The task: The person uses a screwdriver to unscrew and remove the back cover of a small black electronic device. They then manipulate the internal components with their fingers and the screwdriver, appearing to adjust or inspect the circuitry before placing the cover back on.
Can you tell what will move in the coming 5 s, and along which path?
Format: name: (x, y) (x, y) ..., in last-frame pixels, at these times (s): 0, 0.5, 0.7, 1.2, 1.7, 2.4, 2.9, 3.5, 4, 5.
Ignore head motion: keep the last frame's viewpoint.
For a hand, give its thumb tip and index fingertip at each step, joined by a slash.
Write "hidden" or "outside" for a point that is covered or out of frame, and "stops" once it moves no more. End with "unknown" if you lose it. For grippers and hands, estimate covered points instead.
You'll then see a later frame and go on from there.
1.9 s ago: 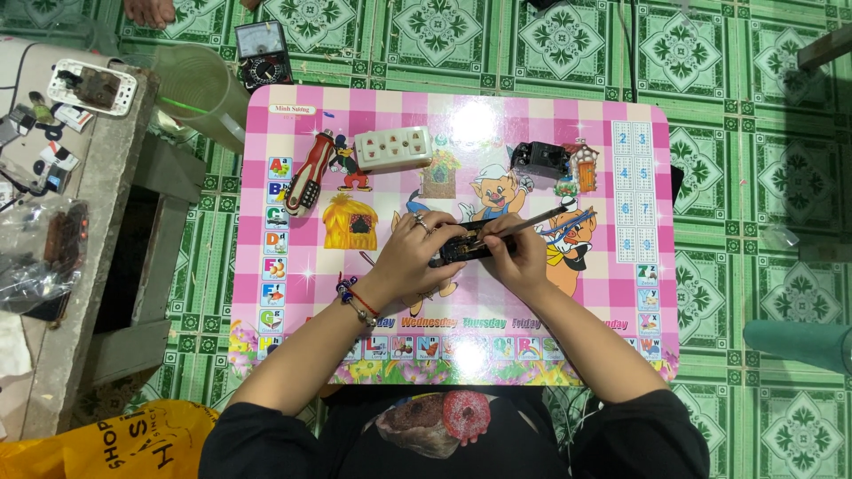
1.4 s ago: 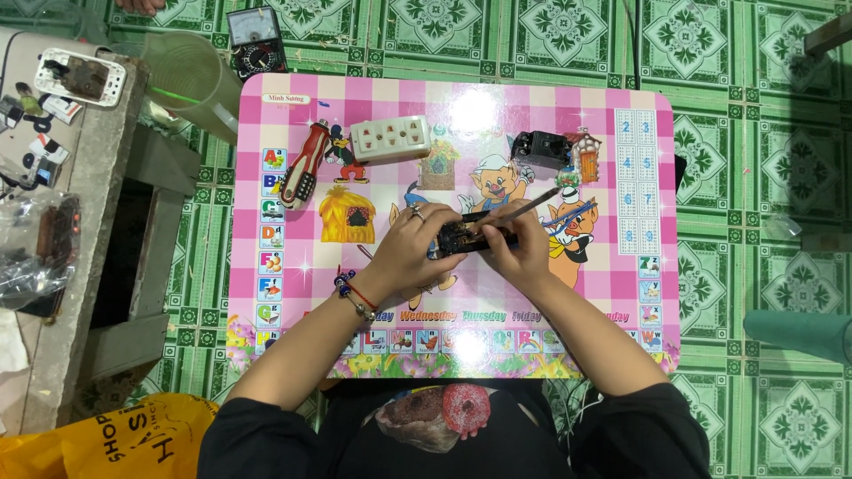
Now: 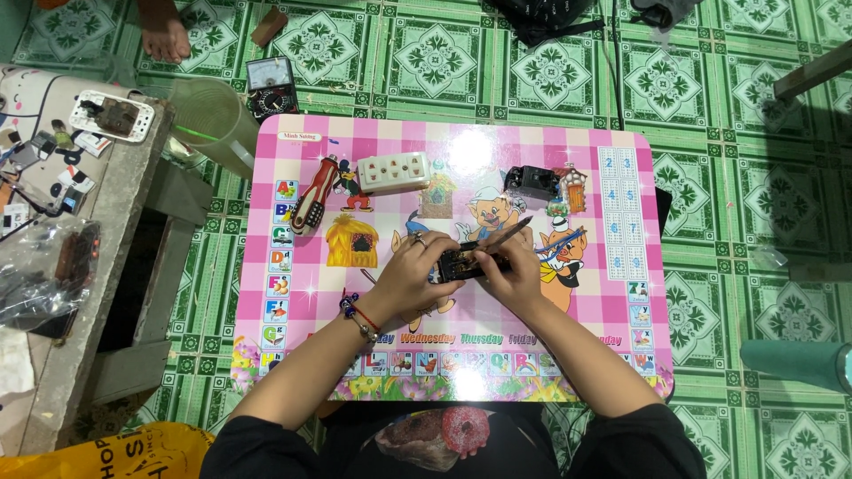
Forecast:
black socket base with brass contacts and blue wires: (467, 262) (467, 263) (467, 264) (465, 263) (467, 265) (467, 262) (469, 262) (470, 259) (468, 257) (458, 239)
thin flat metal tool: (503, 238) (500, 235) (496, 239) (501, 236) (508, 228) (514, 229) (517, 227) (528, 230) (526, 232) (556, 228)
left hand: (458, 282)/(459, 247) (460, 282)/(460, 248) (459, 282)/(459, 248) (459, 283)/(458, 248) (459, 283)/(458, 249) (458, 284)/(457, 249) (459, 283)/(457, 248) (455, 282)/(454, 245) (452, 284)/(453, 245) (445, 258)/(447, 226)
right hand: (478, 251)/(479, 247) (482, 252)/(475, 245) (477, 252)/(476, 251) (476, 251)/(483, 255) (478, 248)/(487, 252) (481, 246)/(490, 251) (480, 244)/(492, 251) (492, 241)/(502, 249) (490, 245)/(495, 253) (524, 228)/(524, 231)

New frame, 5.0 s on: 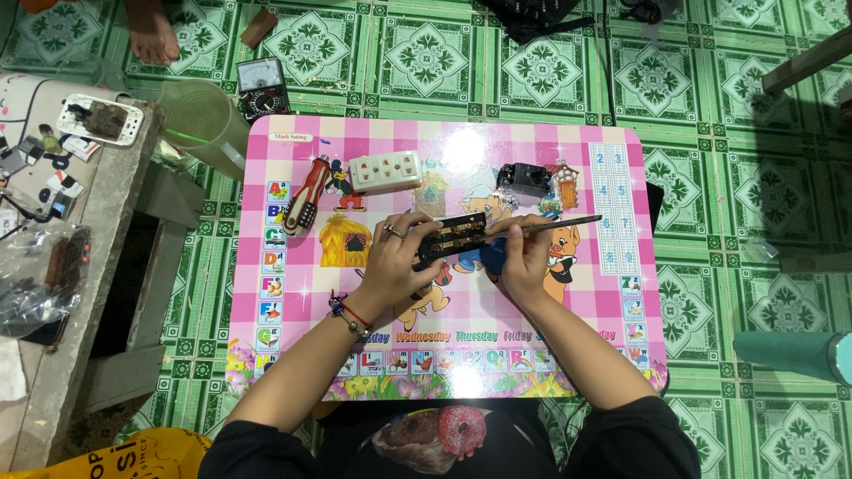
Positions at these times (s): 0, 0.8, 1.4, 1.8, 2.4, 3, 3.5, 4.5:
thin flat metal tool: (549, 225) (520, 216) (524, 214) (522, 218) (516, 222) stops
left hand: (438, 257)/(440, 225) (450, 269)/(441, 227) (448, 272)/(444, 228) (450, 274)/(444, 228) (448, 277)/(445, 230) (446, 278)/(445, 231) (446, 278)/(446, 233) (445, 277)/(448, 241)
right hand: (516, 226)/(516, 229) (484, 222)/(492, 226) (489, 221)/(494, 226) (491, 224)/(489, 232) (485, 227)/(483, 238) stops

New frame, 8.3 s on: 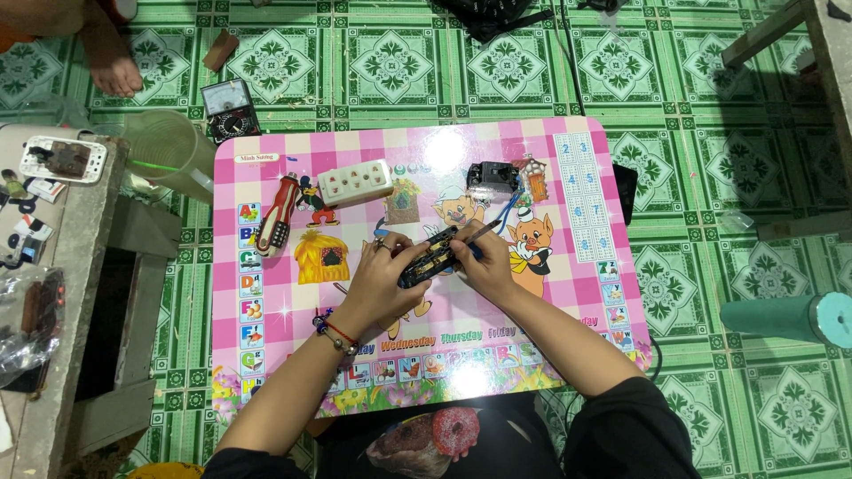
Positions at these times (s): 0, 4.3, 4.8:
black socket base with brass contacts and blue wires: (430, 257) (419, 260) (443, 270)
thin flat metal tool: (479, 232) hidden (561, 265)
left hand: (427, 285)/(426, 247) (337, 430)/(318, 336) (418, 338)/(402, 285)
right hand: (451, 237)/(453, 247) (790, 282)/(763, 273) (601, 229)/(567, 238)

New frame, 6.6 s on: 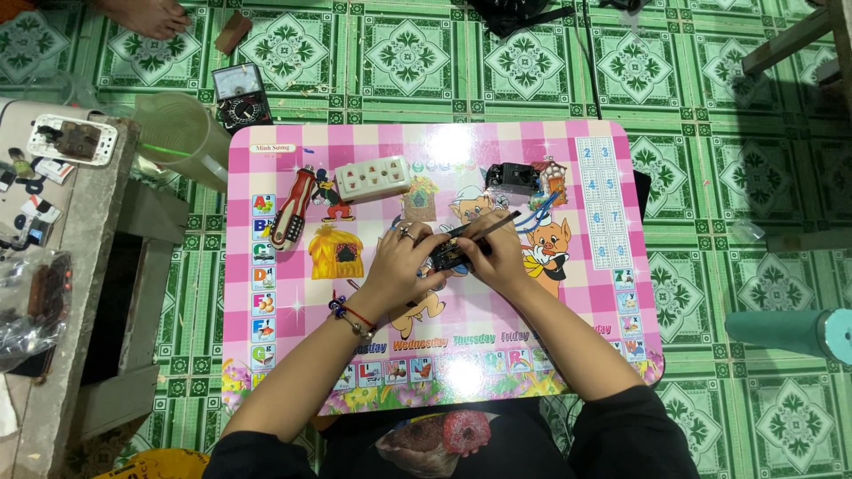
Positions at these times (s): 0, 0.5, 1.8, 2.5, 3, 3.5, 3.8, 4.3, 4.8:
thin flat metal tool: (490, 229) (488, 227) (481, 229) (478, 241) (494, 225) (489, 229) stops

